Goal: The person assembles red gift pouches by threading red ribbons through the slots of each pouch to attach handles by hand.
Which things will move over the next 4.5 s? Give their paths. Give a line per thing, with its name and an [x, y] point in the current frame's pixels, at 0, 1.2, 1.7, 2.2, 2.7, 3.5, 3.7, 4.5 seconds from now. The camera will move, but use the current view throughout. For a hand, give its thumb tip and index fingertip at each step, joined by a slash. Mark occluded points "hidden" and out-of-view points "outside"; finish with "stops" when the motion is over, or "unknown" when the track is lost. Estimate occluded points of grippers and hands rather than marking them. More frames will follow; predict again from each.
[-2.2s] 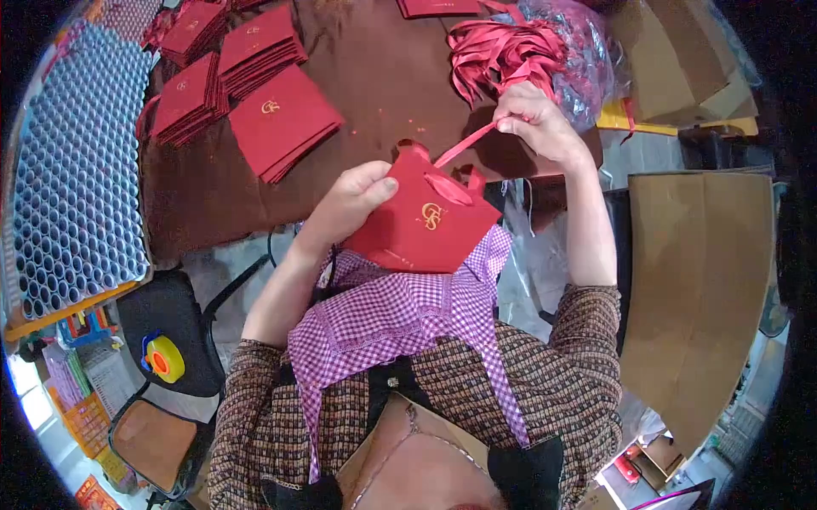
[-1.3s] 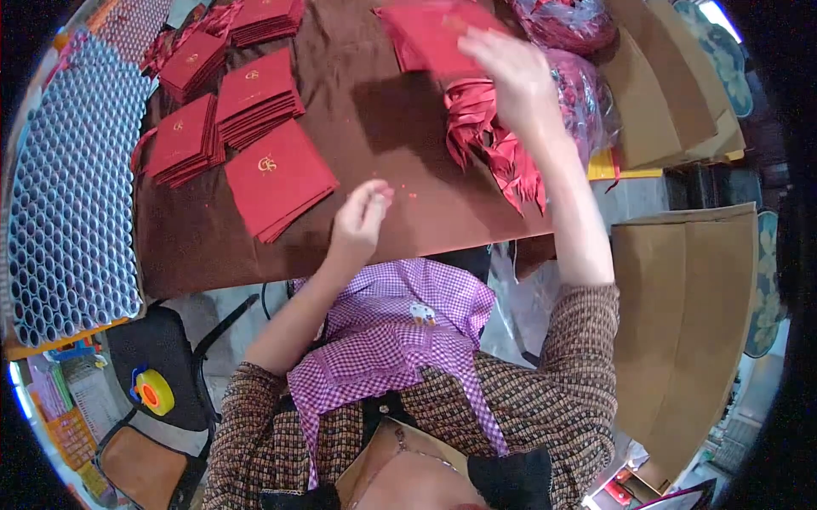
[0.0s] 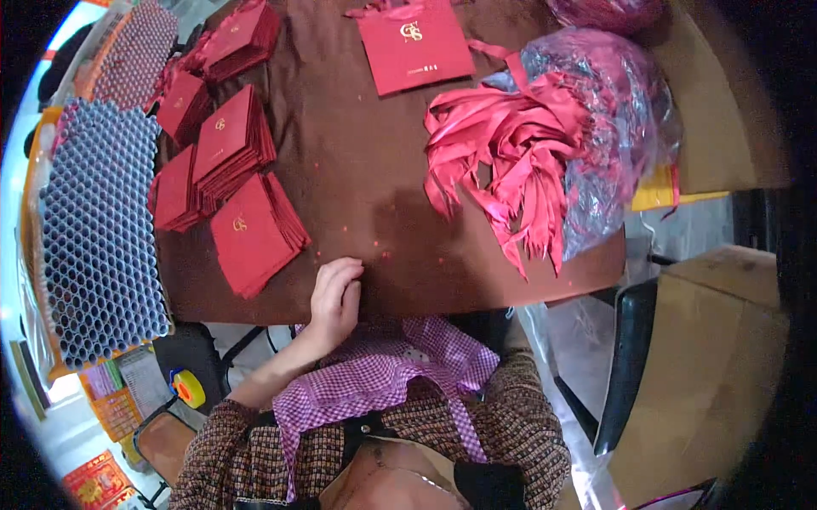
red gift pouch with gold logo: [253, 232] [253, 232] [253, 232] [253, 232] [253, 232] [253, 232] [253, 232] [273, 222]
left hand: [355, 281]/[361, 269] [449, 38]/[432, 7] [452, 39]/[432, 11] [460, 40]/[437, 11] [455, 33]/[443, 4] [208, 189]/[211, 179] [185, 227]/[189, 220] [259, 201]/[247, 178]
right hand: [521, 294]/[513, 301] [527, 269]/[514, 272] [528, 298]/[516, 301] [531, 267]/[519, 273] [531, 225]/[519, 231] [603, 301]/[579, 312] [597, 289]/[576, 284] [481, 231]/[481, 217]

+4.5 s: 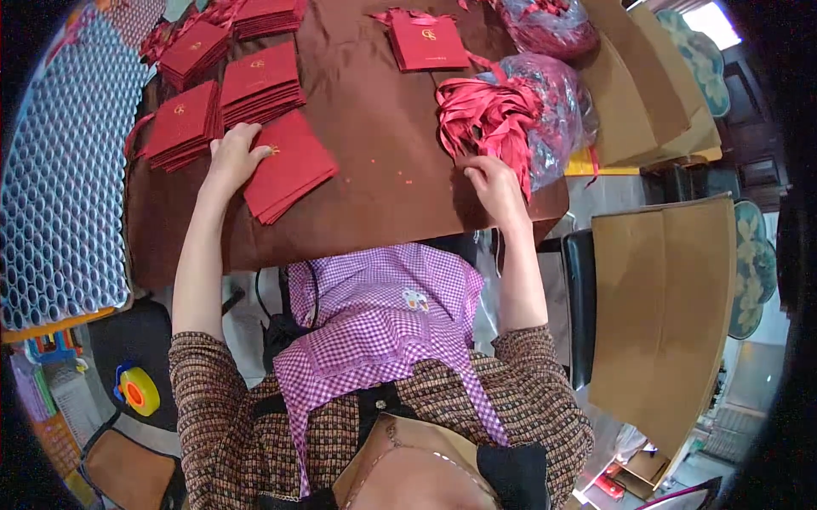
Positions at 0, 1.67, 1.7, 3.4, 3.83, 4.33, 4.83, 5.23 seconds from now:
red gift pouch with gold logo: [288, 162] [406, 205] [407, 206] [395, 223] [392, 226] [406, 225] [405, 237] [407, 241]
red satin ribbon: hidden [450, 153] [452, 154] [446, 198] [445, 197] [408, 188] [429, 217] [427, 220]
left hand: [265, 149]/[255, 127] [386, 188]/[386, 176] [387, 188]/[386, 175] [383, 197]/[381, 175] [382, 196]/[384, 176] [385, 198]/[387, 177] [392, 204]/[401, 195] [387, 200]/[392, 196]
right hand: [471, 171]/[469, 163] [424, 178]/[425, 171] [422, 178]/[424, 172] [395, 184]/[402, 190] [391, 186]/[396, 188] [415, 171]/[406, 159] [407, 190]/[403, 182] [405, 192]/[400, 179]

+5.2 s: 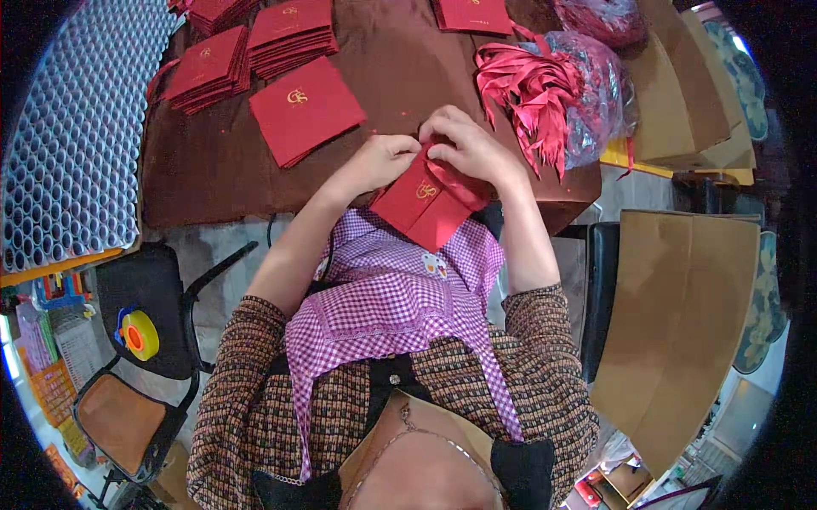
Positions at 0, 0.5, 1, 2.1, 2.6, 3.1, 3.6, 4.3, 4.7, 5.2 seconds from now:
red gift pouch with gold logo: [430, 199] [429, 196] [432, 198] [449, 190] [445, 190] [447, 195] [454, 193] [453, 170] stops
red satin ribbon: [454, 181] [457, 125] [438, 165] [464, 153] [461, 158] [463, 163] [494, 170] [462, 148] stops
left hand: [414, 155]/[420, 153] [415, 156]/[423, 153] [412, 154]/[416, 150] [409, 146]/[414, 104] [404, 153]/[404, 102] [421, 177]/[416, 160] [423, 182]/[415, 161] [411, 157]/[409, 150] stops
right hand: [434, 149]/[431, 135] [433, 160]/[441, 158] [434, 146]/[426, 137] [476, 147]/[474, 140] [477, 217]/[459, 203] [469, 207]/[474, 202] [554, 190]/[548, 177] [437, 182]/[440, 175] [434, 171]/[441, 175] [431, 172]/[440, 177]

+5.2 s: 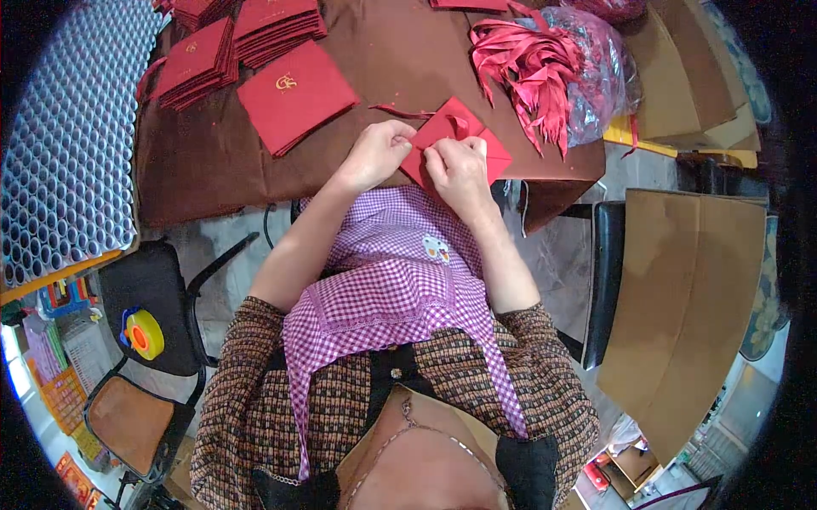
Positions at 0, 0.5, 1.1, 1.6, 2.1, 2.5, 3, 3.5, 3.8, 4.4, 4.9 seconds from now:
red gift pouch with gold logo: [452, 150] [454, 149] [451, 151] [447, 160] [441, 193] [438, 200] [450, 199] [454, 195] [453, 196] [455, 202] [425, 149]
red satin ribbon: [458, 127] [454, 126] [456, 125] [411, 115] [436, 182] [435, 191] [430, 159] [456, 165] [460, 166] [443, 152] [406, 109]
left hand: [405, 144]/[410, 135] [405, 143]/[409, 134] [408, 144]/[411, 134] [408, 144]/[412, 134] [409, 167]/[419, 159] [412, 172]/[414, 168] [364, 122]/[363, 108] [425, 182]/[436, 173] [426, 189]/[435, 180] [427, 179]/[437, 166] [387, 116]/[405, 103]
right hand: [428, 152]/[438, 158] [420, 156]/[430, 162] [430, 147]/[439, 154] [441, 138]/[439, 116] [438, 158]/[437, 154] [441, 171]/[440, 169] [460, 169]/[456, 166] [462, 144]/[466, 143] [467, 118]/[469, 126] [439, 135]/[443, 135] [456, 190]/[452, 148]

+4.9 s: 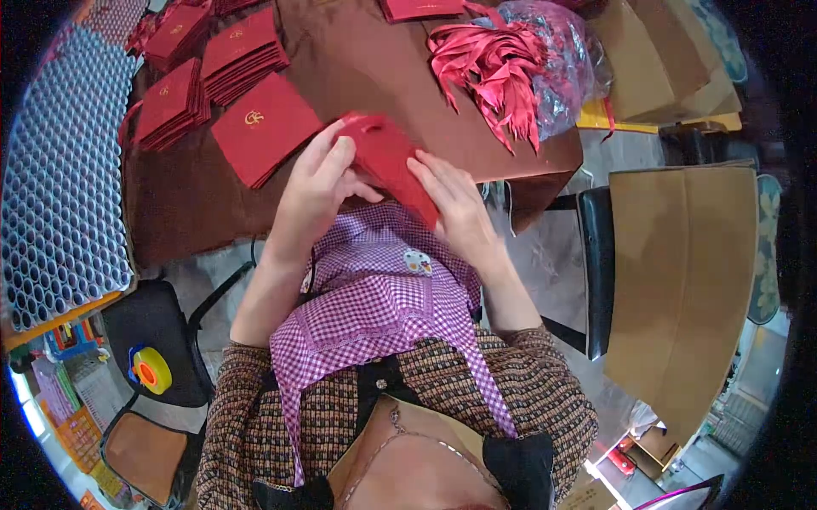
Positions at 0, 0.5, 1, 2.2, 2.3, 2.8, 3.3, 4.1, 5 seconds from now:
red gift pouch with gold logo: [391, 166] [390, 167] [392, 174] [393, 179] [394, 179] [391, 182] [391, 182] [394, 191] [396, 206]
red satin ribbon: [368, 130] [324, 151] [293, 168] [294, 169] [296, 168] [297, 167] [296, 168] [303, 166] [307, 166]
red satin ribbon: hidden hidden [477, 98] [468, 116] [465, 128] [464, 129] [463, 129] [455, 134] [411, 167]
left hand: [348, 140]/[367, 124] [355, 146]/[345, 137] [366, 145]/[366, 133] [365, 149]/[366, 136] [369, 149]/[371, 137] [371, 149]/[372, 137] [372, 150]/[373, 137] [374, 151]/[375, 137] [384, 169]/[393, 167]
right hand: [428, 201]/[418, 161] [446, 160]/[440, 152] [474, 104]/[479, 104] [423, 141]/[423, 136] [402, 152]/[401, 144] [393, 144]/[398, 140] [392, 140]/[400, 140] [385, 144]/[395, 149] [401, 155]/[396, 148]

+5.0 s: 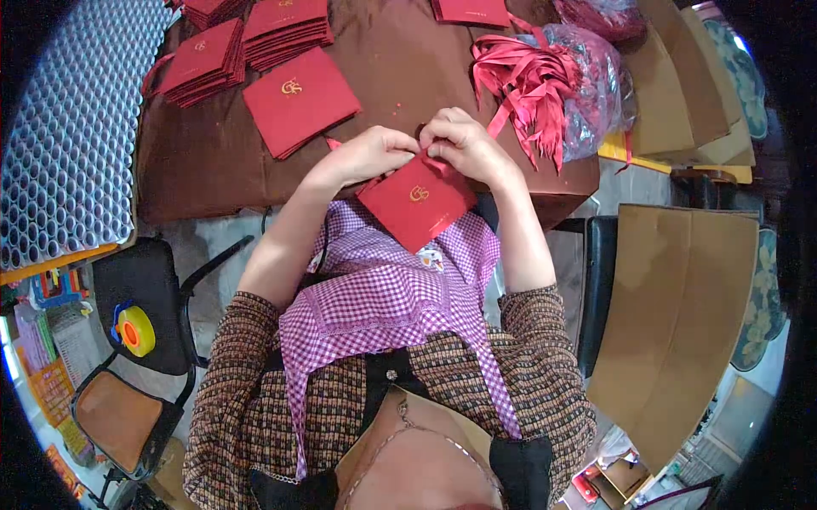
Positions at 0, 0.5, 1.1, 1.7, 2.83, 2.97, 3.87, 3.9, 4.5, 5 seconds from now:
red gift pouch with gold logo: [419, 200] [428, 197] [435, 195] [425, 190] [434, 164] [439, 163] [451, 161] [451, 161] [444, 163] [443, 203]
red satin ribbon: [336, 145] [381, 165] [368, 131] [357, 138] [370, 120] [371, 119] [373, 123] [373, 124] [373, 123] [402, 126]
red satin ribbon: [440, 164] [413, 138] [451, 158] [453, 152] [449, 127] [454, 128] [455, 130] [455, 130] [437, 127] [440, 196]
left hand: [413, 161]/[421, 161] [373, 124]/[377, 134] [402, 173]/[395, 161] [377, 172]/[377, 164] [391, 151]/[393, 138] [395, 149]/[396, 134] [405, 159]/[407, 141] [405, 159]/[407, 142] [403, 159]/[408, 144] [419, 182]/[421, 164]
right hand: [433, 151]/[429, 143] [451, 151]/[449, 143] [472, 130]/[472, 119] [509, 111]/[511, 113] [437, 153]/[439, 146] [430, 157]/[434, 150] [426, 159]/[429, 156] [426, 160]/[429, 157] [436, 152]/[441, 140] [445, 168]/[443, 164]

